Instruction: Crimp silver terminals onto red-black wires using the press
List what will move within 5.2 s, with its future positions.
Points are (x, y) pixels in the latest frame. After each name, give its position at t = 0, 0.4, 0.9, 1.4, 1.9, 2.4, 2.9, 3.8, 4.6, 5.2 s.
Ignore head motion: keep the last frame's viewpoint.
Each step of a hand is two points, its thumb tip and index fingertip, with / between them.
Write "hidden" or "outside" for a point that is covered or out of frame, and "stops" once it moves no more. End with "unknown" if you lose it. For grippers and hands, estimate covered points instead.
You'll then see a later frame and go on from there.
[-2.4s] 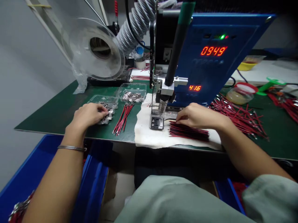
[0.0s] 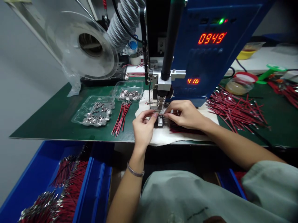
left hand: (158, 113)/(156, 111) (158, 113)/(154, 114) (158, 113)/(154, 115) (157, 114)/(155, 115) (157, 113)/(154, 115) (157, 114)/(154, 116) (157, 114)/(154, 116) (157, 114)/(154, 116) (157, 114)/(155, 118) (156, 113)/(155, 118)

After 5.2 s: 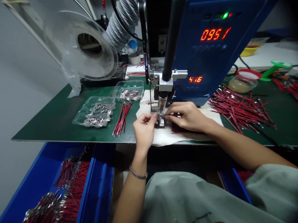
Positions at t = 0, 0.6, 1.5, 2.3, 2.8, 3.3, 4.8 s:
red-black wire: (167, 116) (167, 116) (167, 116) (128, 122) hidden hidden hidden
left hand: (158, 114)/(157, 119) (158, 113)/(156, 119) (158, 114)/(155, 119) (130, 119)/(131, 119) (125, 114)/(118, 120) (116, 136)/(105, 138) (113, 138)/(106, 141)

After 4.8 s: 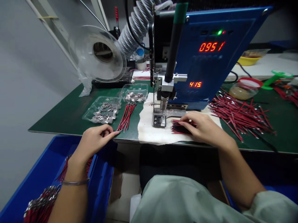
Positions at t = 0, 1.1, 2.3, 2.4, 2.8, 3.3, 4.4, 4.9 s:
red-black wire: hidden hidden (175, 117) (173, 117) (169, 116) (169, 116) (168, 116) (191, 112)
left hand: (118, 133)/(110, 136) (115, 127)/(114, 128) (131, 118)/(125, 113) (130, 119)/(126, 113) (129, 119)/(126, 114) (127, 120)/(126, 114) (105, 107)/(100, 109) (111, 109)/(108, 110)
right hand: (181, 124)/(180, 124) (183, 123)/(182, 125) (179, 117)/(178, 119) (177, 116)/(175, 118) (172, 115)/(170, 117) (171, 117)/(169, 118) (170, 116)/(168, 116) (196, 113)/(195, 114)

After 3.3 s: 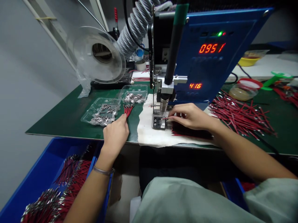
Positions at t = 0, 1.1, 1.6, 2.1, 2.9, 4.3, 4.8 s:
red-black wire: (169, 118) (168, 118) (192, 114) (201, 112) (205, 113) hidden hidden
small silver terminal: hidden hidden hidden hidden hidden (140, 109) (160, 114)
left hand: (126, 122)/(126, 115) (104, 109)/(99, 111) (110, 110)/(107, 112) (115, 112)/(112, 111) (115, 113)/(113, 112) (140, 111)/(140, 105) (160, 114)/(160, 113)
right hand: (171, 119)/(170, 120) (170, 118)/(168, 117) (196, 115)/(195, 115) (207, 114)/(205, 113) (207, 113)/(209, 116) (170, 117)/(170, 119) (170, 119)/(168, 119)

